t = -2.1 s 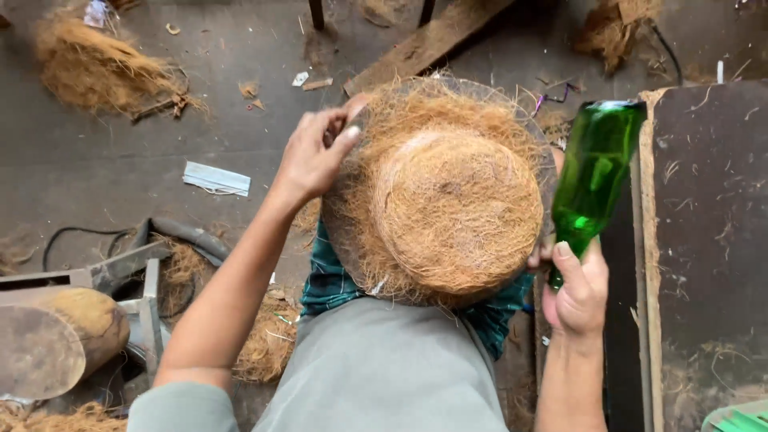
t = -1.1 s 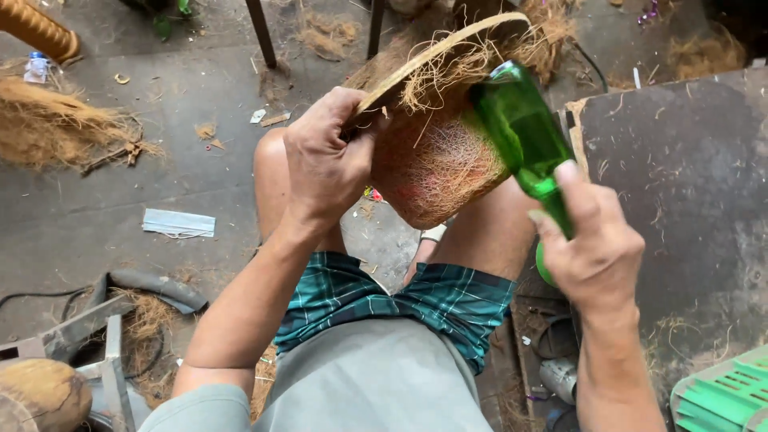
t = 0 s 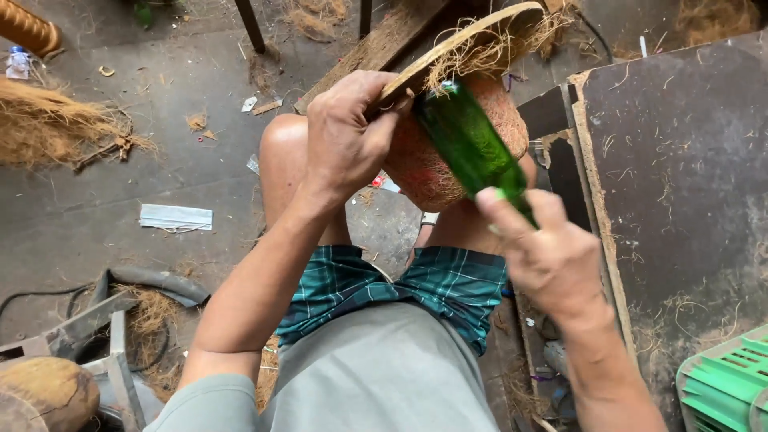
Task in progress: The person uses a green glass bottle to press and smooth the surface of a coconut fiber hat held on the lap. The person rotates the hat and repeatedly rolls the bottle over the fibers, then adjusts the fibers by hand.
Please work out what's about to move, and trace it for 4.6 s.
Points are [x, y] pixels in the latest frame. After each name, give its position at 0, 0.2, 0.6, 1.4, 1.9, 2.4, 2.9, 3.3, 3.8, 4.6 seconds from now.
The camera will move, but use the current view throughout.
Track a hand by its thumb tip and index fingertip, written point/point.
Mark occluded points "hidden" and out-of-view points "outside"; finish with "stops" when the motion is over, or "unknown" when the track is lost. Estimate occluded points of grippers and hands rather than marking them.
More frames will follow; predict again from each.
coconut fiber hat on a mold: [456, 108] [447, 100] [442, 100] [427, 107] [447, 106] [439, 105] [429, 136] [430, 149] [429, 140] [427, 127]
green glass bottle: [473, 150] [463, 142] [468, 136] [504, 126] [487, 134] [625, 93] [597, 154] [531, 166] [478, 178] [617, 86]
left hand: [398, 103]/[407, 84] [389, 94]/[396, 86] [383, 90]/[394, 89] [359, 124]/[377, 85] [389, 97]/[433, 54] [374, 77]/[436, 32] [494, 50]/[482, 48] [521, 55]/[498, 58] unknown
right hand: [510, 218]/[496, 190] [500, 209]/[499, 179] [495, 204]/[499, 174] [538, 187]/[566, 134] [522, 194]/[528, 170] [577, 185]/[591, 150] [563, 244]/[621, 197] [549, 245]/[594, 188] [525, 248]/[485, 227] [547, 165]/[548, 152]

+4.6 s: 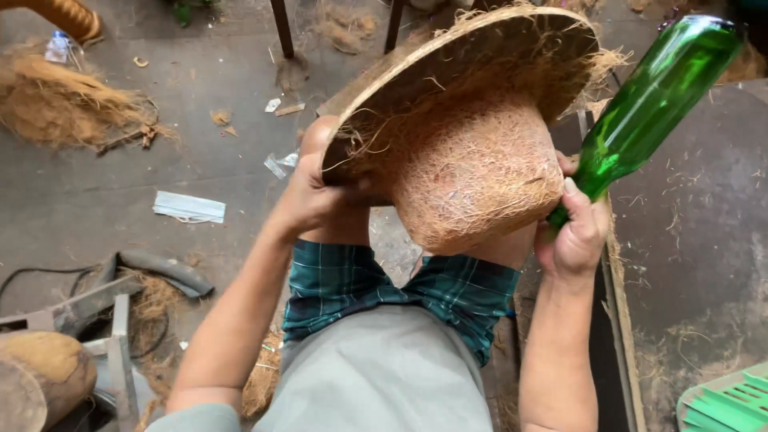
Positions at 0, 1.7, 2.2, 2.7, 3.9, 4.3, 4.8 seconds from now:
coconut fiber hat on a mold: [463, 130] [499, 125] [485, 124] [505, 122] [479, 140] [491, 127] [485, 124]
green glass bottle: [648, 110] [615, 153] [753, 156] [721, 155] [592, 157] [716, 127] [734, 122]
left hand: [363, 180]/[358, 141] [467, 81]/[461, 70] [509, 68]/[468, 49] [436, 77]/[455, 33] [472, 91]/[450, 69] [442, 89]/[432, 73] [384, 114]/[387, 77]
right hand: [573, 178]/[574, 166] [621, 245]/[685, 175] [600, 219]/[623, 173] [601, 222]/[656, 200] [587, 256]/[663, 176] [618, 194]/[618, 173] [627, 206]/[665, 187]

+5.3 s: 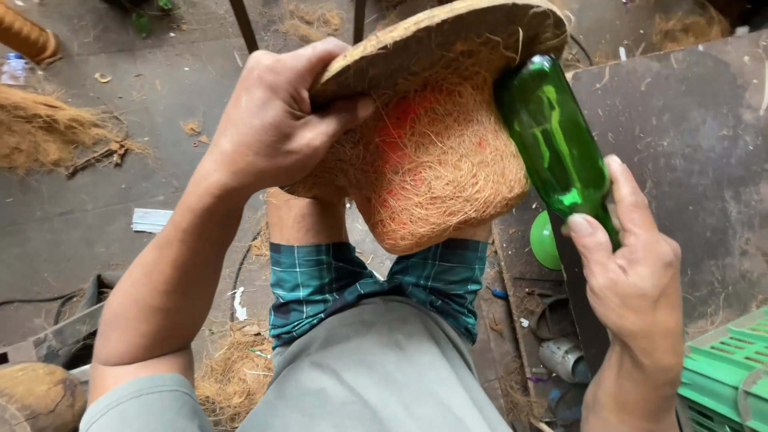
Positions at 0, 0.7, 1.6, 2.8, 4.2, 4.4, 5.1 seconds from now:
coconut fiber hat on a mold: [434, 126] [402, 126] [409, 111] [411, 140] [422, 130] [413, 126] [419, 131]
green glass bottle: [557, 150] [499, 135] [578, 120] [616, 114] [509, 144] [518, 130] [469, 157]
left hand: [364, 104]/[359, 85] [360, 99]/[342, 83] [365, 72]/[351, 32] [454, 33]/[391, 58] [380, 89]/[362, 89] [373, 76]/[356, 94] [419, 71]/[386, 92]
right hand: [579, 218]/[617, 161] [534, 211]/[481, 194] [587, 228]/[670, 133] [581, 213]/[618, 173] [513, 235]/[519, 196] [540, 217]/[592, 152] [519, 229]/[462, 200]

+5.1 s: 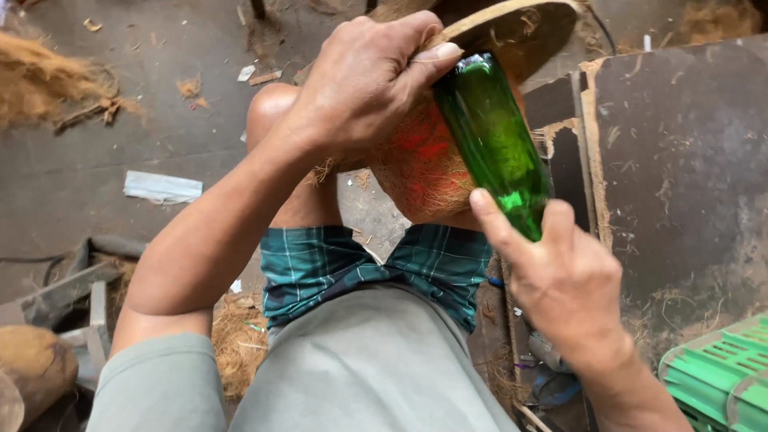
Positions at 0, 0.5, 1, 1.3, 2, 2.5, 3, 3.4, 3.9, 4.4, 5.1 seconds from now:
coconut fiber hat on a mold: [446, 114] [456, 73] [430, 84] [425, 78] [430, 106] [427, 107] [427, 106] [418, 113] [426, 108] [411, 112] [437, 118]
green glass bottle: [494, 146] [703, 19] outside outside [543, 111] [541, 109] [521, 105] [494, 124] [429, 151] [469, 132] [526, 104]
left hand: [454, 45]/[413, 67] outside/[356, 13] [331, 80]/outside [346, 71]/[342, 38] [417, 58]/[411, 49] [427, 53]/[414, 54] [426, 45]/[410, 48] [432, 29]/[419, 48] [419, 18]/[397, 45] [413, 9]/[386, 46] [419, 60]/[420, 43]
right hand: [540, 227]/[484, 193] [622, 85]/[648, 59] [569, 22]/[577, 9] [574, 47]/[601, 34] [554, 183]/[591, 116] [569, 177]/[600, 111] [539, 191]/[568, 107] [525, 194]/[545, 121] [485, 198]/[429, 186] [526, 193]/[530, 126] [584, 142]/[569, 156]

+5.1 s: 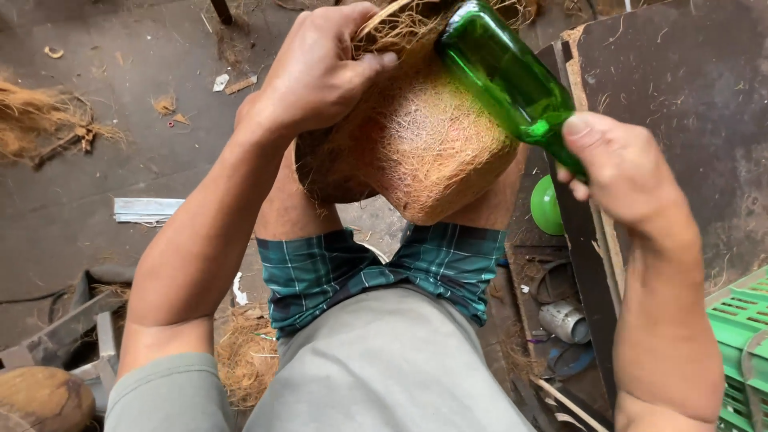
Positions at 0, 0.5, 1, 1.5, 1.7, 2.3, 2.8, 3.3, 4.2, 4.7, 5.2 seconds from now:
coconut fiber hat on a mold: [418, 114] [435, 71] [423, 32] outside [667, 14] [684, 98] [686, 103] [705, 137] [692, 141] [696, 138] [698, 130]
green glass bottle: [510, 86] [522, 95] [758, 72] [702, 201] [703, 208] [709, 213] [721, 219] [747, 220] [746, 231] stops
left hand: [392, 54]/[391, 36] [363, 49]/[369, 18] [280, 8]/outside [513, 16]/outside [582, 55]/[557, 28] [592, 212]/[585, 212] [763, 16]/outside [764, 56]/[748, 33] [745, 50]/[743, 37] [623, 146]/[644, 106] [634, 164]/[638, 156]
right hand: [573, 121]/[560, 135] [562, 174]/[602, 100] outside/[758, 140] [697, 226]/[718, 231] [689, 231]/[718, 238] [695, 231]/[715, 241] [719, 256]/[742, 253] outside outside/[749, 175] [689, 204]/[693, 203] [661, 208]/[661, 190]

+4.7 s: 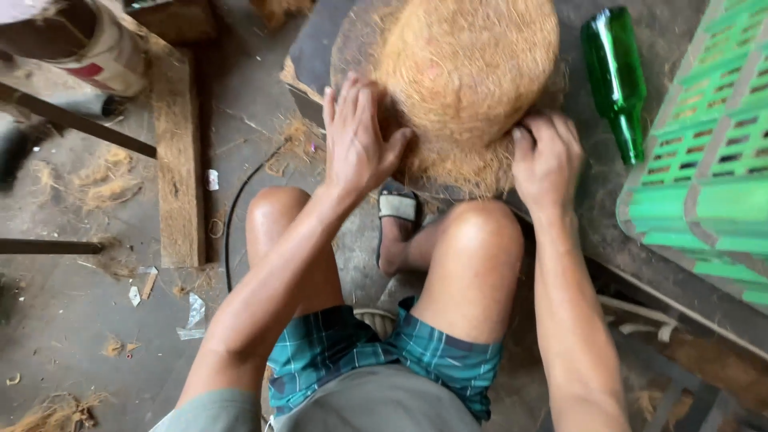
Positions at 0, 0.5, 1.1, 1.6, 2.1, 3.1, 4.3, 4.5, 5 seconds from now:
coconut fiber hat on a mold: [458, 78] [447, 78] [447, 78] [439, 74] [416, 122] [477, 89] [402, 173] [429, 112] [425, 128]
left hand: [408, 138]/[386, 95] [416, 161]/[417, 148] [426, 175]/[426, 147] [365, 112]/[364, 98] [353, 205]/[321, 188] [411, 68]/[408, 24] [294, 144]/[280, 119] [318, 95]/[301, 73] [432, 199]/[425, 167]
right hand: [516, 131]/[518, 127] [483, 169]/[470, 152] [436, 185]/[431, 153] [558, 104]/[524, 78] [564, 93]/[501, 70] [617, 87]/[572, 47] [499, 60]/[494, 61] [503, 151]/[498, 153] [450, 182]/[444, 165]

